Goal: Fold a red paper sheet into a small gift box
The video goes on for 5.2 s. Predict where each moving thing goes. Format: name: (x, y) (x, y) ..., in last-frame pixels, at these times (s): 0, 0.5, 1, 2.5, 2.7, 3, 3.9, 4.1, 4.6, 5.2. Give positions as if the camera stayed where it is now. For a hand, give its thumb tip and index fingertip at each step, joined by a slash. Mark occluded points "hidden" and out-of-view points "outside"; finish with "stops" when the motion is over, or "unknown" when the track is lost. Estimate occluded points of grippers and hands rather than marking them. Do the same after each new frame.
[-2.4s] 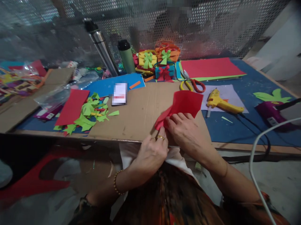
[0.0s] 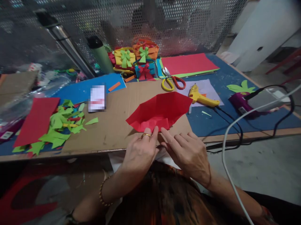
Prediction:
creased red paper sheet: (159, 111) (158, 116) (157, 115) (155, 115) (155, 114) (154, 118) (156, 114) (154, 118) (159, 117) (164, 117)
left hand: (158, 144)/(156, 127) (157, 144)/(158, 128) (158, 144)/(160, 129) (159, 147)/(158, 128) (160, 148)/(158, 128) (161, 147)/(157, 131) (157, 142)/(156, 131) (154, 142)/(155, 133) (155, 144)/(151, 133) (146, 146)/(148, 133)
right hand: (163, 142)/(162, 129) (164, 138)/(166, 130) (172, 139)/(169, 131) (171, 136)/(170, 130) (170, 136)/(169, 132) (169, 136)/(169, 134) (161, 142)/(160, 130) (156, 147)/(154, 129) (159, 145)/(154, 132) (151, 147)/(153, 134)

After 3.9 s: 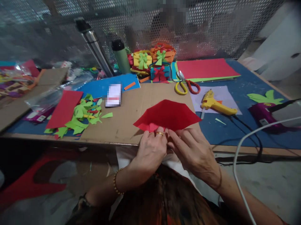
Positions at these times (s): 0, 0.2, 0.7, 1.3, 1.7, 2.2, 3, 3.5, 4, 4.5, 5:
creased red paper sheet: (166, 116) (164, 119) (169, 119) (174, 120) (167, 119) (169, 119) (171, 118) (164, 116) (163, 114) (158, 117) (192, 91)
left hand: (164, 143)/(164, 132) (161, 142)/(163, 133) (163, 144)/(160, 133) (153, 145)/(156, 133) (154, 142)/(158, 131) (155, 142)/(157, 134) (162, 148)/(162, 129) (168, 147)/(163, 129) (167, 146)/(164, 127) (167, 144)/(162, 131) (174, 124)/(175, 116)
right hand: (169, 143)/(169, 131) (164, 147)/(164, 129) (166, 145)/(163, 132) (158, 146)/(161, 134) (155, 148)/(162, 137) (158, 142)/(161, 137) (172, 137)/(173, 133) (173, 139)/(175, 140) (184, 131)/(186, 130) (175, 124)/(177, 104) (185, 106)/(187, 104)

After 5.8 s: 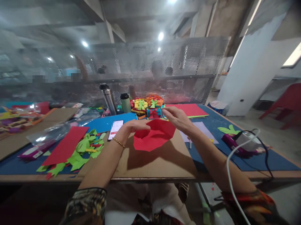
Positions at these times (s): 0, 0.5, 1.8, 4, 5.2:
creased red paper sheet: (154, 135) (154, 143) (157, 155) (158, 160) (160, 155)
left hand: (149, 132)/(155, 128) (148, 136)/(143, 137) (150, 143)/(145, 141) (155, 145)/(153, 148) (149, 142)/(147, 146)
right hand: (162, 112)/(161, 115) (158, 132)/(158, 134) (163, 141)/(163, 143) (160, 144)/(165, 147) (165, 141)/(166, 143)

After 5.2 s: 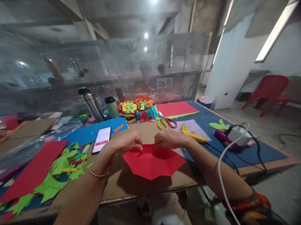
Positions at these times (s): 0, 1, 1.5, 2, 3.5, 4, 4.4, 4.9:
creased red paper sheet: (153, 161) (155, 174) (155, 165) (158, 167) (155, 165) (149, 155) (146, 135) (150, 136)
left hand: (141, 149)/(138, 154) (149, 155)/(145, 157) (147, 152)/(143, 156) (145, 153)/(141, 155) (144, 148)/(144, 153) (143, 137)/(143, 142) (138, 127)/(142, 125) (143, 118)/(149, 124)
right hand: (158, 145)/(159, 147) (157, 148)/(159, 152) (158, 146)/(161, 150) (165, 146)/(165, 153) (163, 141)/(163, 146) (151, 131)/(153, 134) unknown

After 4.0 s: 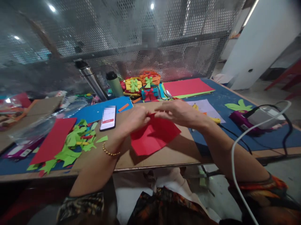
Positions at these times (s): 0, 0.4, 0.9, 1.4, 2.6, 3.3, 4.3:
creased red paper sheet: (154, 136) (151, 116) (155, 117) (157, 118) (169, 131) (170, 127) (165, 131)
left hand: (147, 118)/(148, 122) (143, 108)/(147, 105) (148, 97)/(154, 105) (152, 110)/(154, 107) (159, 116)/(156, 122) (158, 117)/(151, 121) (161, 118)/(154, 123)

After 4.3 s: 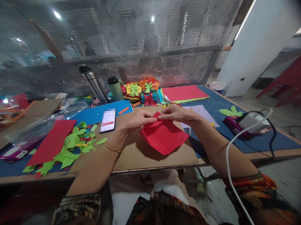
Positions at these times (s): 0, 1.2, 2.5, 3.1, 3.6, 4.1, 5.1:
creased red paper sheet: (163, 134) (167, 135) (159, 117) (157, 116) (155, 116) (157, 124) (158, 126)
left hand: (159, 121)/(152, 126) (161, 124)/(158, 126) (155, 110)/(154, 109) (153, 108)/(153, 109) (153, 109)/(153, 110) (157, 116)/(155, 118) (159, 118)/(157, 120)
right hand: (156, 117)/(169, 119) (157, 117)/(170, 120) (158, 100)/(163, 108) (160, 104)/(165, 109) (157, 106)/(164, 111) (156, 110)/(155, 108) (152, 109)/(161, 117)

